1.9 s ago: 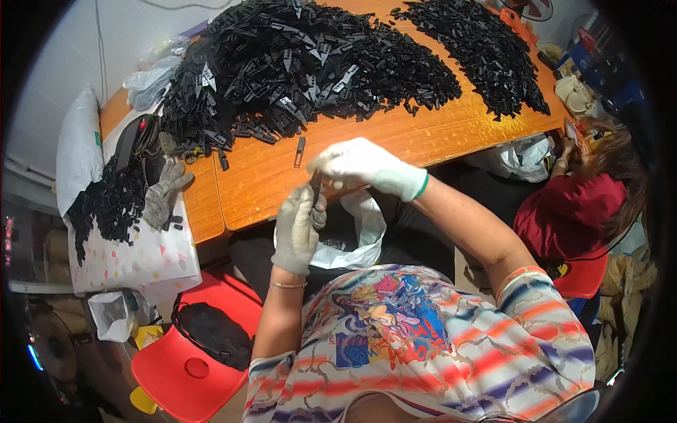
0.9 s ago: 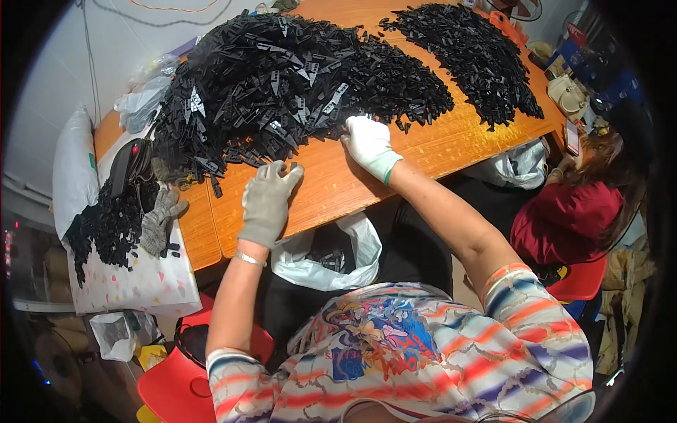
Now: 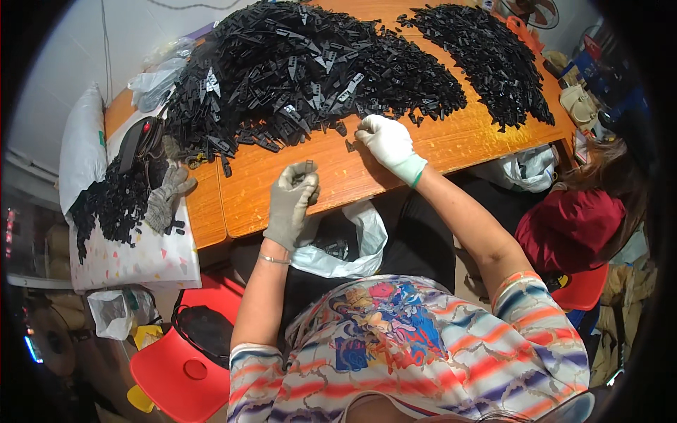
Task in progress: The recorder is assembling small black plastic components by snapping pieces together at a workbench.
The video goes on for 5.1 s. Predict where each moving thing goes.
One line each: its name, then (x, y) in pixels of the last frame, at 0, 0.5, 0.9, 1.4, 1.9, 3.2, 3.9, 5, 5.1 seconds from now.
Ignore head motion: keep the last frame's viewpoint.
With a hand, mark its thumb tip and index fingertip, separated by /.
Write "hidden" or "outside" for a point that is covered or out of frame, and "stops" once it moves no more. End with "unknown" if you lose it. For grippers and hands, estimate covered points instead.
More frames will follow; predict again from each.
long black plastic clip piece: (308, 169) (309, 169) (305, 177) (306, 173) hidden (327, 218) hidden hidden hidden
small black plastic piece: (351, 145) (350, 145) (349, 145) (348, 145) (348, 145) (348, 145) (349, 151) (322, 182) (316, 180)
left hand: (312, 176)/(310, 166) (298, 170)/(310, 160) (295, 175)/(312, 167) (301, 176)/(310, 174) (309, 181)/(314, 179) (327, 233)/(331, 231) (269, 148)/(268, 142) (245, 174)/(245, 165) (243, 176)/(248, 165)
right hand: (357, 132)/(361, 128) (325, 163)/(318, 158) (319, 159)/(314, 155) (314, 165)/(312, 159) (317, 179)/(321, 173) (330, 204)/(337, 209) (350, 154)/(350, 149) (325, 186)/(322, 182) (319, 185)/(317, 181)

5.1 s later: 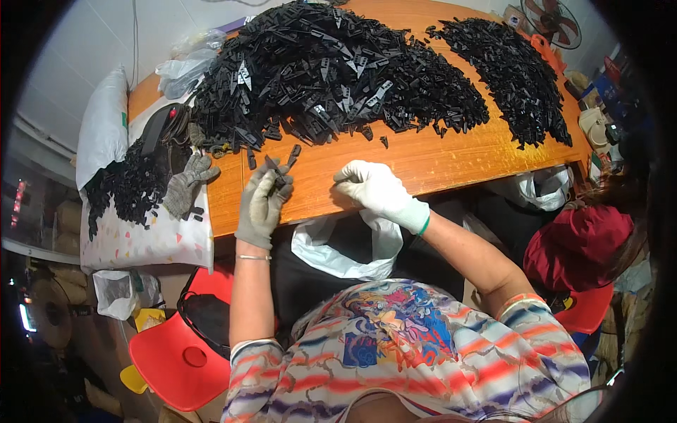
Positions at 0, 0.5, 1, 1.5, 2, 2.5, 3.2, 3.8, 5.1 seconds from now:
long black plastic clip piece: (273, 166) (307, 172) (313, 177) hidden hidden hidden (343, 180) hidden hidden
long black plastic clip piece: (294, 155) (294, 155) (294, 155) (294, 155) (294, 155) (294, 155) (294, 155) (294, 155) (299, 172)
small black plastic piece: (342, 180) (319, 164) hidden hidden hidden hidden hidden hidden hidden
small black plastic piece: (384, 142) (384, 142) (384, 142) (384, 142) (384, 142) (384, 142) (384, 142) (384, 142) (380, 165)
left hand: (267, 170)/(273, 160) (301, 175)/(315, 170) (312, 182)/(320, 180) (320, 188)/(326, 182) (320, 187)/(329, 199) (340, 170)/(347, 183) (334, 182)/(345, 189) (344, 223)/(350, 220) (290, 166)/(288, 154)
right hand: (342, 185)/(340, 181) (325, 165)/(324, 156) (324, 168)/(324, 159) (327, 185)/(330, 175) (331, 189)/(334, 182) (349, 176)/(353, 169) (361, 165)/(355, 173) (362, 172)/(365, 174) (387, 164)/(382, 168)

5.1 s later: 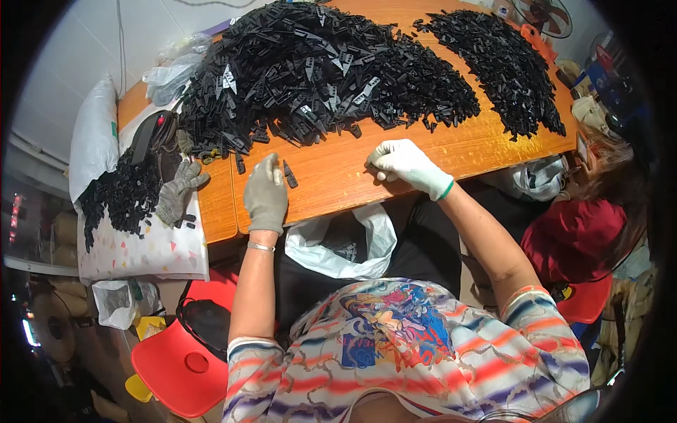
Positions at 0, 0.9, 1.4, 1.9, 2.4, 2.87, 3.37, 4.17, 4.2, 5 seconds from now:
long black plastic clip piece: (289, 174) (309, 175) (315, 174) (324, 179) (332, 184) (339, 188) hidden hidden hidden hidden
left hand: (280, 169)/(278, 156) (301, 175)/(313, 171) (309, 179)/(318, 177) (320, 186)/(327, 192) (332, 168)/(340, 177) (328, 191)/(339, 196) (323, 227)/(325, 217) (289, 148)/(286, 140) (288, 148)/(283, 140) (305, 177)/(310, 167)
right hand: (377, 162)/(373, 166) (335, 170)/(330, 165) (323, 169)/(322, 159) (327, 186)/(334, 181) (347, 169)/(350, 164) (345, 174)/(340, 181) (347, 158)/(349, 158) (367, 158)/(364, 157) (368, 160)/(364, 158) (332, 167)/(328, 165)

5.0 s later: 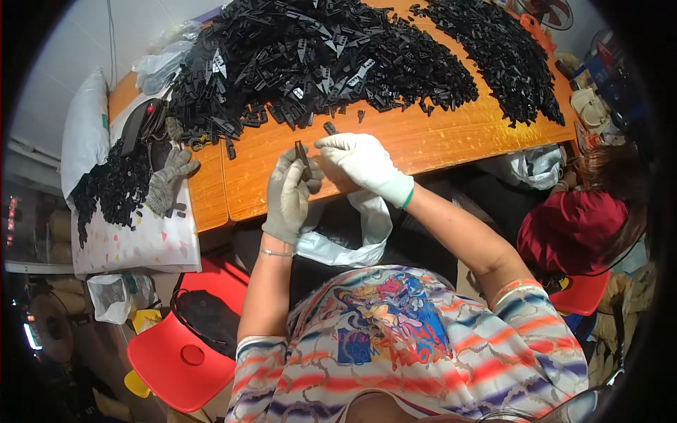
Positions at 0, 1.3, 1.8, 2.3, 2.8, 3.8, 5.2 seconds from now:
long black plastic clip piece: (301, 155) hidden (339, 148) (335, 195) hidden hidden hidden
left hand: (298, 160)/(303, 150) (315, 164)/(322, 164) (329, 152)/(337, 157) (327, 189)/(336, 197) (314, 226)/(320, 210) (325, 148)/(321, 139) (321, 180)/(326, 177)
right hand: (326, 150)/(322, 148) (324, 167)/(327, 160) (343, 148)/(341, 138) (332, 186)/(334, 190) (359, 129)/(363, 136) (375, 146)/(371, 150) (332, 177)/(328, 167)

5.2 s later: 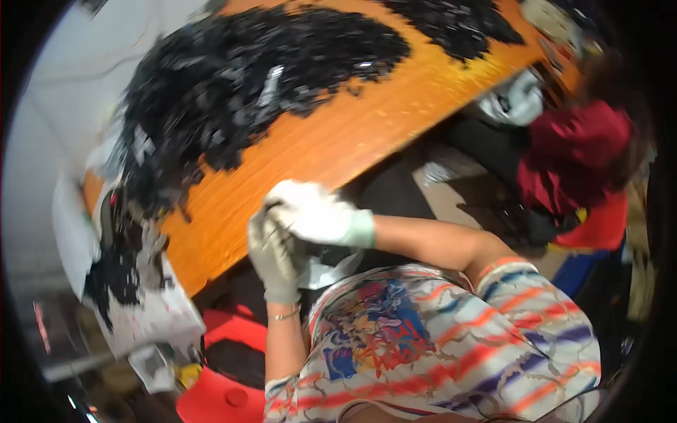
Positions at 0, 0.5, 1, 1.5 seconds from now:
left hand: (267, 217)/(275, 209) (263, 218)/(272, 222) (273, 204)/(278, 200) (265, 209)/(274, 199)
right hand: (276, 211)/(270, 200) (275, 229)/(278, 220) (279, 196)/(277, 186) (284, 196)/(278, 185)

